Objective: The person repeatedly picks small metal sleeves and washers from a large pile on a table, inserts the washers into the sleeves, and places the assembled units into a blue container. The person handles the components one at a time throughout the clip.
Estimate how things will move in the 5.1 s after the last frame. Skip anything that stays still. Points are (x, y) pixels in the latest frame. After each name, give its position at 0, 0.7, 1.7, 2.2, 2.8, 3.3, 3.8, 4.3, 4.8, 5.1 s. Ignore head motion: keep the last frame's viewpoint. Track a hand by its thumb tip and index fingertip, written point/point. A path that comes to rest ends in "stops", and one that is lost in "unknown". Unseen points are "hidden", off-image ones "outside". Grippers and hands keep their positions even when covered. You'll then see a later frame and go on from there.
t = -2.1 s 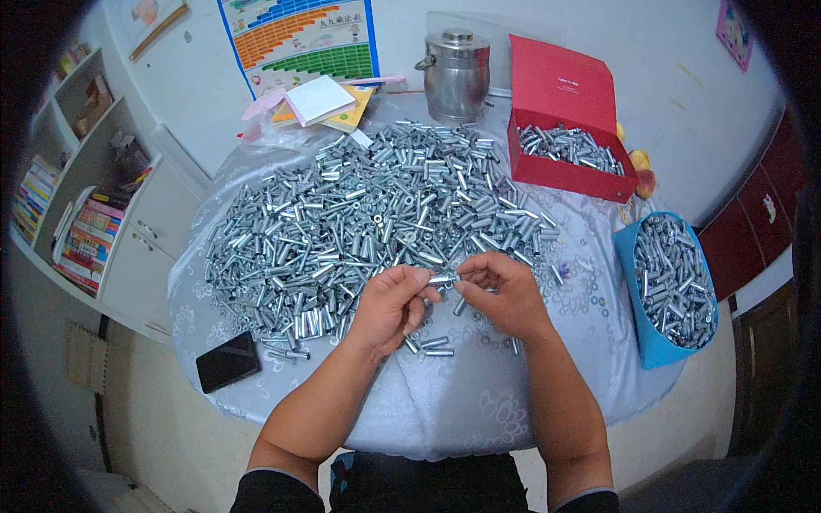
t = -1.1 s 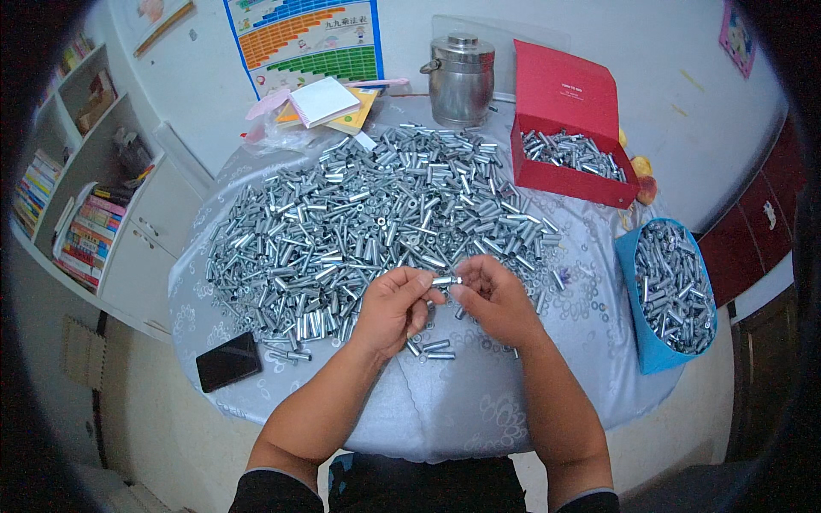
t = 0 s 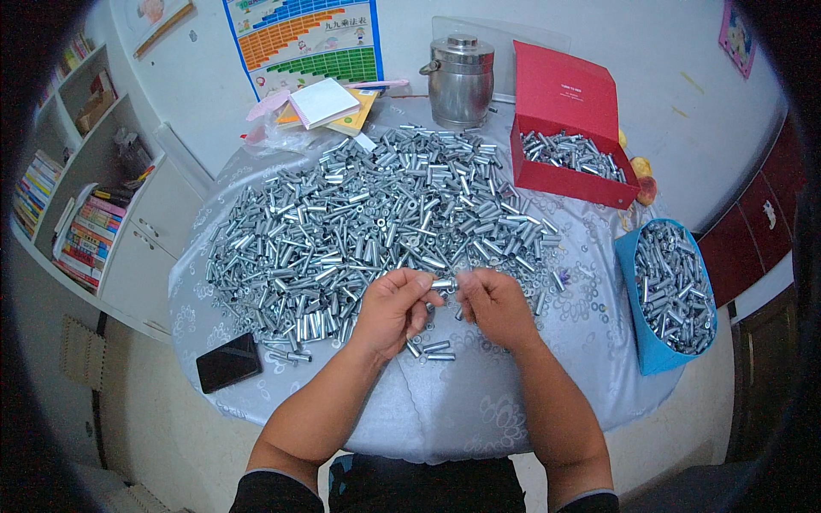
silver sleeve anchor bolt: (443, 283) (440, 282) (496, 302) (609, 328) hidden hidden hidden hidden hidden hidden
threaded metal bolt: hidden hidden hidden hidden hidden hidden hidden (489, 260) (474, 264) (468, 268)
left hand: (422, 275)/(432, 283) (421, 274)/(429, 283) (478, 306)/(488, 290) (599, 324)/(603, 317) (564, 266)/(568, 269) (399, 253)/(406, 251) (416, 266)/(413, 252) (439, 278)/(441, 261) (429, 270)/(433, 258) (426, 269)/(430, 261)
right hand: (460, 278)/(461, 297) (455, 283)/(454, 289) (519, 310)/(515, 296) (623, 333)/(623, 324) (680, 330)/(688, 320) (491, 265)/(489, 252) (471, 268)/(468, 259) (481, 266)/(483, 252) (496, 257)/(497, 248) (490, 261)/(491, 253)

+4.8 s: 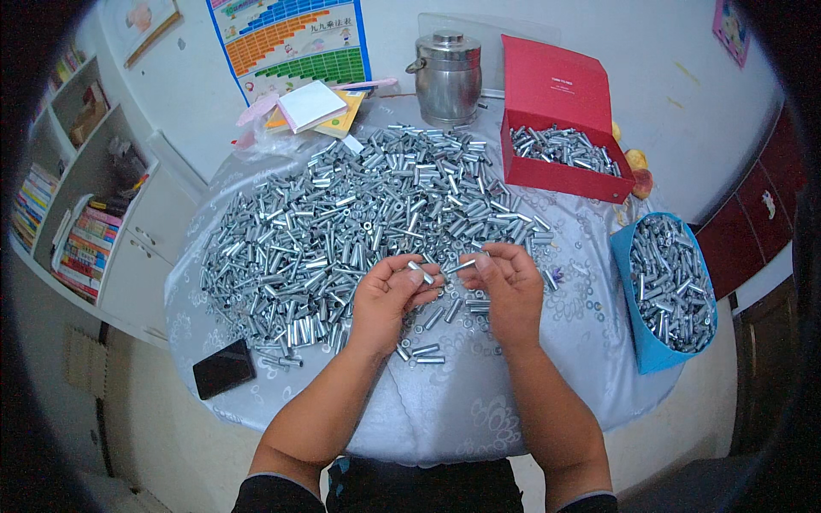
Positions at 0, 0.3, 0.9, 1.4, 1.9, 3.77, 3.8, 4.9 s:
silver metal sleeve: (421, 272) (421, 272) (433, 270) (426, 271) (430, 290) (411, 276) stops
threaded metal bolt: (462, 265) (456, 269) (454, 267) (443, 278) hidden hidden hidden hidden
left hand: (417, 273)/(421, 260) (413, 271)/(417, 263) (419, 274)/(426, 266) (408, 267)/(422, 258) (424, 282)/(432, 275) (407, 272)/(411, 269) stops
right hand: (483, 258)/(485, 249) (477, 262)/(479, 254) (474, 263)/(474, 257) (451, 283)/(448, 277) (446, 289)/(450, 279) (455, 289)/(450, 276) (455, 289)/(451, 275) (458, 277)/(461, 274)

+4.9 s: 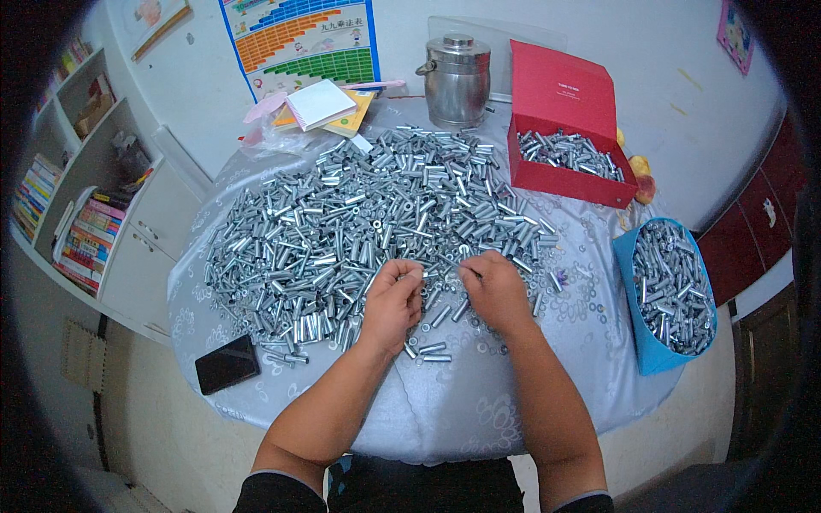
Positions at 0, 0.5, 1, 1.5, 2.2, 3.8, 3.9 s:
right hand: (464, 277)/(467, 275) (457, 278)/(462, 273) (459, 274)/(459, 275) (451, 281)/(450, 276) (463, 285)/(464, 281) (449, 283)/(448, 276) (448, 284)/(447, 276)

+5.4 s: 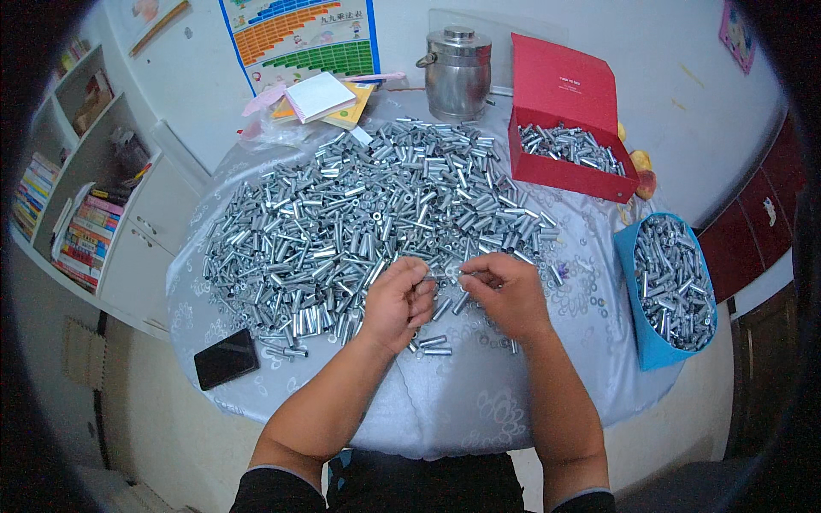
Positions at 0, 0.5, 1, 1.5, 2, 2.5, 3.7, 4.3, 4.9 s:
silver metal sleeve: (426, 274) (427, 278) (430, 277) (434, 275) (435, 265) (440, 267) stops
small hex nut: (459, 273) (445, 278) (440, 277) (444, 277) (455, 266) (461, 269) stops
left hand: (419, 265)/(421, 272) (422, 267)/(423, 271) (424, 269)/(426, 271) (422, 266)/(427, 268) (414, 260)/(430, 258) stops
right hand: (468, 281)/(469, 271) (450, 286)/(453, 273) (447, 279)/(454, 280) (444, 286)/(447, 274) (457, 280)/(457, 265) (461, 280)/(462, 267) (473, 260)/(469, 274) (468, 265)/(466, 273) (468, 264)/(468, 276)

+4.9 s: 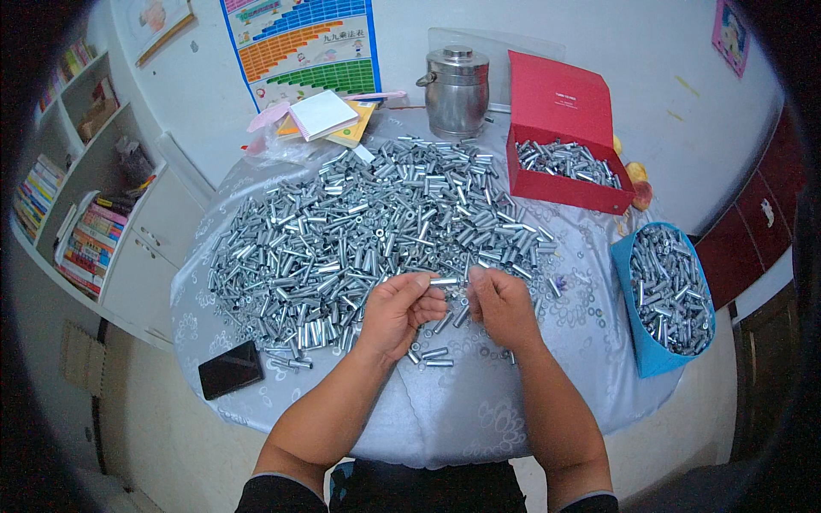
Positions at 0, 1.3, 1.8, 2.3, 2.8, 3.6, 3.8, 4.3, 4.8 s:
silver metal sleeve: (444, 282) (444, 283) (443, 284) (613, 302) hidden hidden hidden hidden hidden
right hand: (468, 279)/(468, 290) (465, 277)/(461, 282) (462, 280)/(459, 283) (625, 319)/(622, 311) (619, 303)/(615, 292) (482, 294)/(484, 282) (492, 285)/(495, 274) stops

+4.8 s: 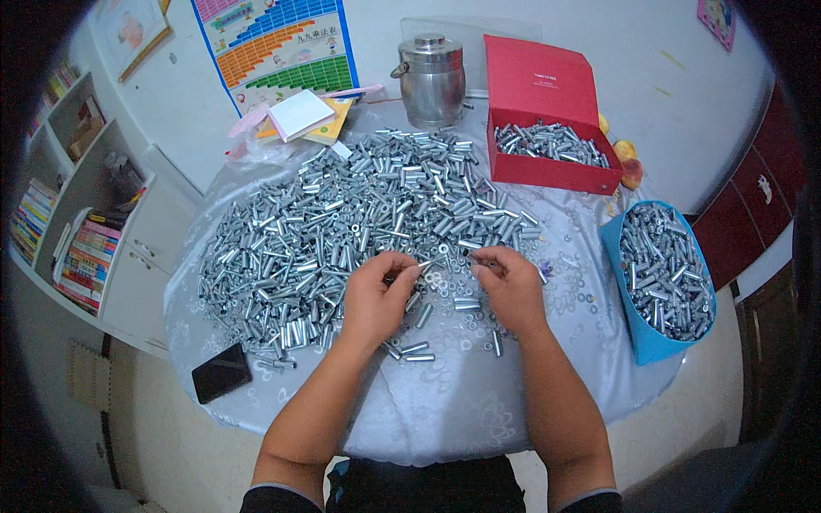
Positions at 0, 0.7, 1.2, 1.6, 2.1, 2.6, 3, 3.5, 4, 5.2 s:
silver metal sleeve: (472, 258) (461, 269) (452, 276) (442, 275) (458, 277) (463, 261) (438, 274) (437, 276) (429, 270) (429, 276)
right hand: (478, 272)/(478, 257) (468, 281)/(466, 266) (456, 285)/(455, 271) (453, 284)/(453, 272) (461, 286)/(461, 272) (468, 264)/(466, 258) (452, 280)/(446, 273) (459, 274)/(457, 276) (455, 280)/(453, 271) (474, 343)/(473, 334)

